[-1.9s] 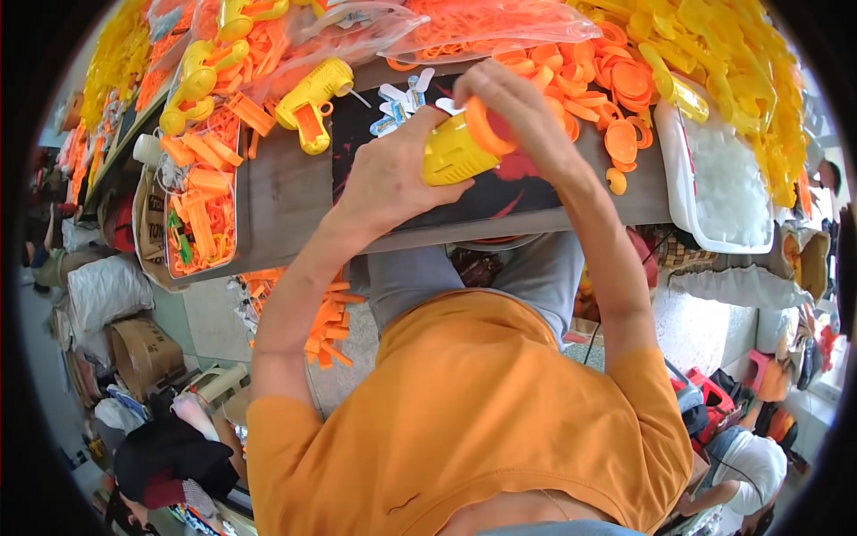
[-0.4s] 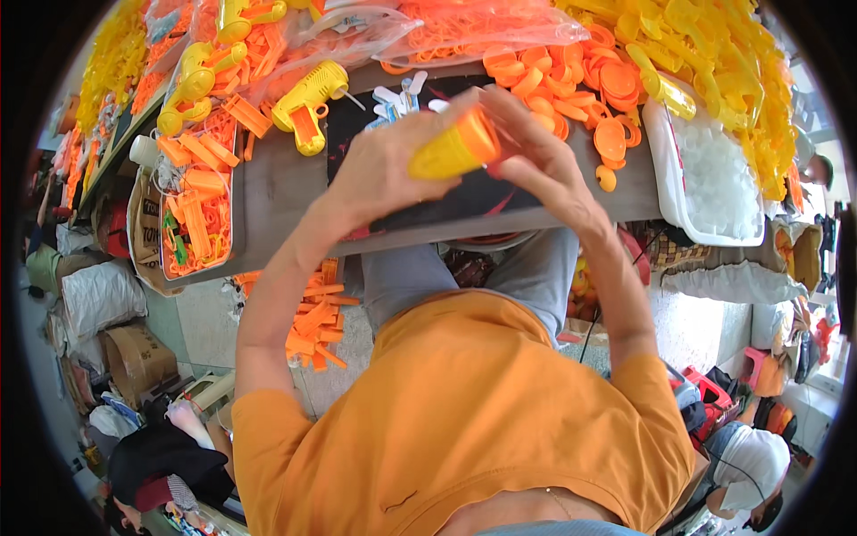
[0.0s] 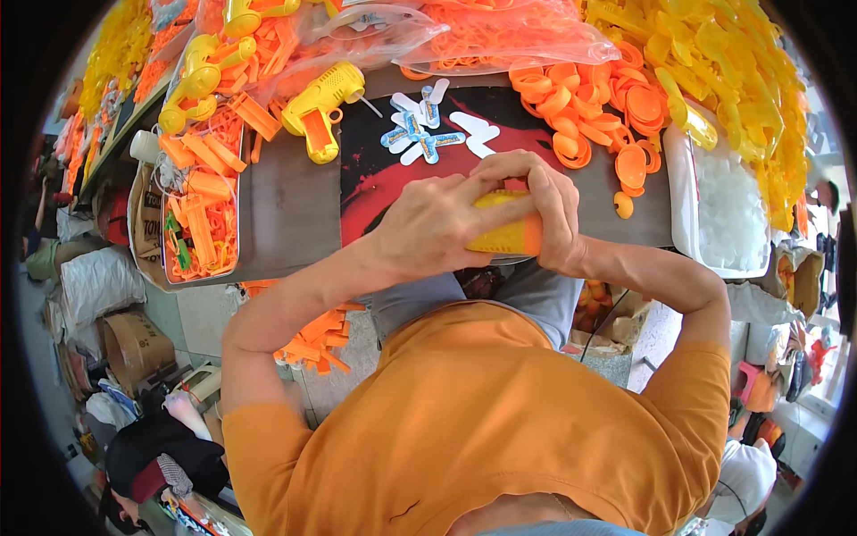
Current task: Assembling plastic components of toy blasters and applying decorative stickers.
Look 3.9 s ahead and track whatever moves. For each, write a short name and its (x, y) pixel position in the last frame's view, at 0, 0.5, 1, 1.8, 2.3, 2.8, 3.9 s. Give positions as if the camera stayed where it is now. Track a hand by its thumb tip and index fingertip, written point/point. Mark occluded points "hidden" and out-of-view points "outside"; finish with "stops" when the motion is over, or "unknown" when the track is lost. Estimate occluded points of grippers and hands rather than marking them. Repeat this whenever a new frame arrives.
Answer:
yellow toy blaster: (495, 225) (347, 206) (378, 220) (443, 141) (389, 153) (384, 183) (484, 190)
orange nozzle cap: (532, 229) (317, 153) (351, 155) (417, 100) (344, 117) hidden hidden
left hand: (485, 245)/(536, 198) (329, 210)/(325, 164) (332, 191)/(393, 164) (475, 150)/(425, 105) (407, 174)/(348, 119) (404, 209)/(363, 159) (500, 220)/(486, 153)
right hand: (527, 176)/(491, 177) (583, 130)/(584, 122) (629, 113)/(630, 113) (484, 191)/(485, 182) (418, 214)/(431, 138) (571, 125)/(572, 113) (506, 151)/(498, 150)

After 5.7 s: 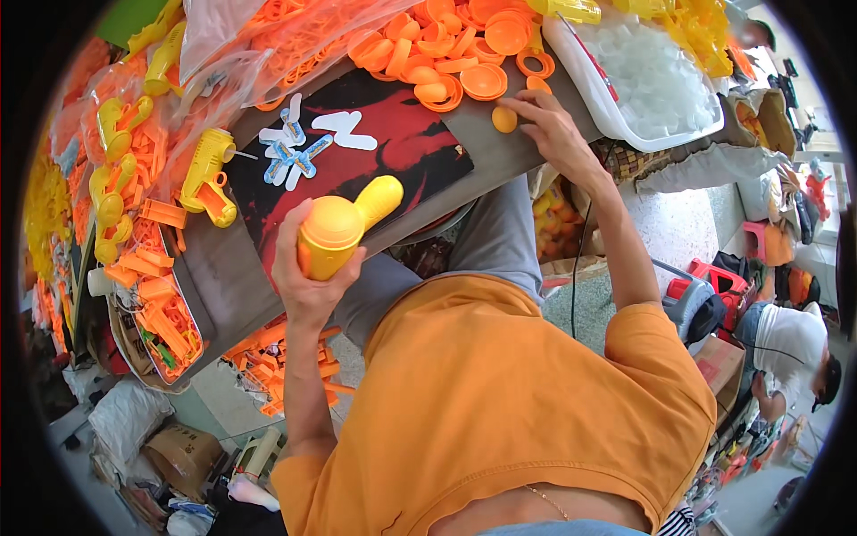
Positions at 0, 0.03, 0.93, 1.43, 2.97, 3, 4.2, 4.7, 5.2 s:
yellow toy blaster: (340, 230) (336, 231) (364, 222) (395, 231) (315, 237) (316, 238) (327, 186) (333, 204) (341, 205)
orange nozzle cap: hidden hidden (371, 291) hidden (264, 192) (266, 193) (305, 153) (373, 181) (384, 173)
small orange oval cap: (505, 118) (505, 118) (437, 182) hidden hidden hidden hidden hidden hidden
orange plastic ring: hidden hidden hidden hidden (346, 152) (348, 152) hidden (365, 216) (377, 212)
left hand: (359, 250)/(306, 204) (356, 251)/(302, 207) (374, 233)/(322, 173) (406, 263)/(379, 200) (278, 213)/(275, 187) (283, 212)/(277, 186) (333, 164)/(283, 141) (342, 229)/(314, 181) (328, 228)/(314, 191)
right hand: (517, 121)/(507, 99) (518, 121)/(510, 100) (416, 149)/(398, 150) (384, 159)/(394, 204) (353, 161)/(337, 131) (352, 166)/(337, 131) (347, 174)/(330, 154) (319, 70)/(309, 64) (314, 61)/(302, 58)

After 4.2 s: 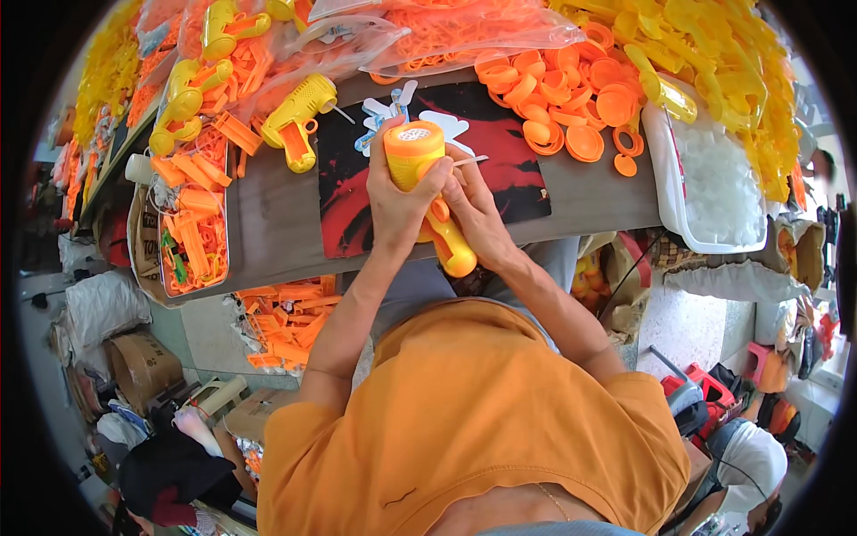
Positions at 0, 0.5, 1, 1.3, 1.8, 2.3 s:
yellow toy blaster: (423, 177) (418, 195) (424, 199) (430, 199) (426, 199) (408, 208)
orange nozzle cap: (414, 138) (463, 190) (474, 187) (482, 188) (478, 186) (483, 172)
orange plastic ring: hidden (442, 218) (453, 219) (462, 219) (460, 215) hidden
left hand: (441, 160)/(398, 118) (417, 221)/(412, 167) (401, 215)/(405, 176) (411, 215)/(415, 177) (421, 174)/(407, 166) (382, 190)/(388, 170)
right hand: (450, 174)/(433, 148) (443, 68)/(435, 58) (437, 57)/(427, 48) (439, 62)/(433, 52) (438, 156)/(436, 163) (397, 182)/(405, 176)

